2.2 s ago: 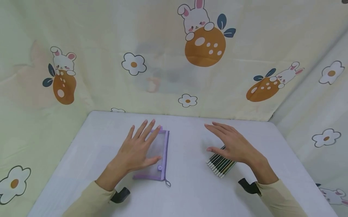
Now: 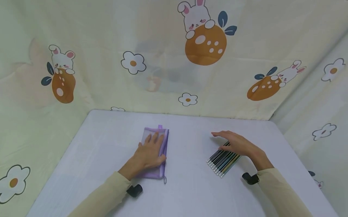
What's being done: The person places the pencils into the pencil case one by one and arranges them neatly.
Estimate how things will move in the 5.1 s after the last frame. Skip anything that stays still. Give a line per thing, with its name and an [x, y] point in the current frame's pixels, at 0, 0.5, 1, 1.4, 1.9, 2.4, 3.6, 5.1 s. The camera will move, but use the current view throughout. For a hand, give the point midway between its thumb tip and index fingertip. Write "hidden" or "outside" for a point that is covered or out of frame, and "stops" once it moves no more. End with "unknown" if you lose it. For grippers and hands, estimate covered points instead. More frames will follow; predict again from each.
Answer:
dark pencil with white eraser: [217, 151] [217, 151] [217, 151] [217, 151] [215, 149] [215, 148] [206, 138] [170, 138]
left hand: [170, 143] [165, 139] [162, 137] [159, 136] [159, 135] stops
right hand: [219, 140] [220, 141] [224, 144] [225, 146] [225, 146] [223, 144] [215, 135] [183, 128]

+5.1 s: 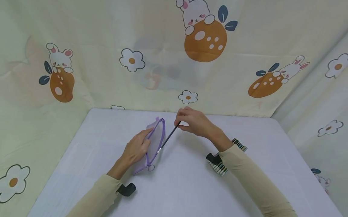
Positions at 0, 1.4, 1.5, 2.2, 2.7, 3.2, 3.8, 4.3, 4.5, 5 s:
dark pencil with white eraser: [169, 137] [154, 145] [154, 146] hidden hidden hidden hidden hidden hidden hidden
right hand: [183, 126] [165, 136] [165, 135] [178, 134] [200, 137] [221, 139] [228, 142] [230, 143] stops

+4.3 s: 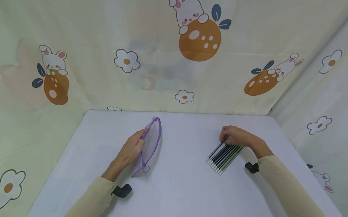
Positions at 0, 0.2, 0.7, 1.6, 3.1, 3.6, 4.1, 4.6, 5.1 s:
dark pencil with white eraser: [217, 148] [217, 148] [217, 148] [214, 144] [194, 133] [183, 133] [174, 133] [165, 134] [159, 139]
right hand: [227, 141] [227, 142] [228, 142] [224, 138] [206, 126] [197, 124] [187, 123] [179, 123] [173, 127]

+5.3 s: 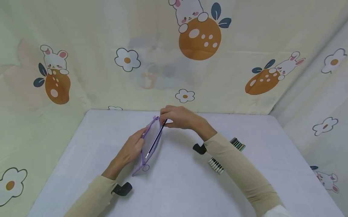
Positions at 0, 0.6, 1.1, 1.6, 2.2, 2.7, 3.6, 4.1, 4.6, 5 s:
right hand: [169, 126] [164, 132] [164, 132] [186, 134] [208, 136] [221, 136] [227, 141] [229, 143] stops

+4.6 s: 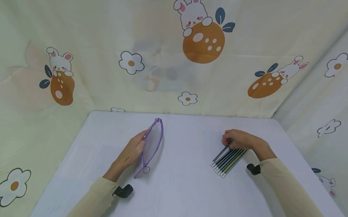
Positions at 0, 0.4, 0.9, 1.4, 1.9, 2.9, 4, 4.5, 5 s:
dark pencil with white eraser: [222, 152] [221, 152] [220, 149] [217, 147] [208, 140] [180, 132] [154, 143] [152, 146] hidden
right hand: [232, 145] [232, 145] [231, 143] [228, 140] [220, 134] [193, 125] [167, 131] [163, 136] [172, 133]

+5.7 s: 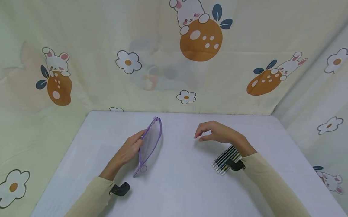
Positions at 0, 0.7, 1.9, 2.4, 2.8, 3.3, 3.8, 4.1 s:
dark pencil with white eraser: [223, 154] [223, 154] [223, 154] [223, 152] [222, 150] [220, 147] [216, 141] [209, 134]
right hand: [202, 139] [225, 141] [232, 143] [233, 143] [233, 144] [233, 143] [228, 137] [221, 132]

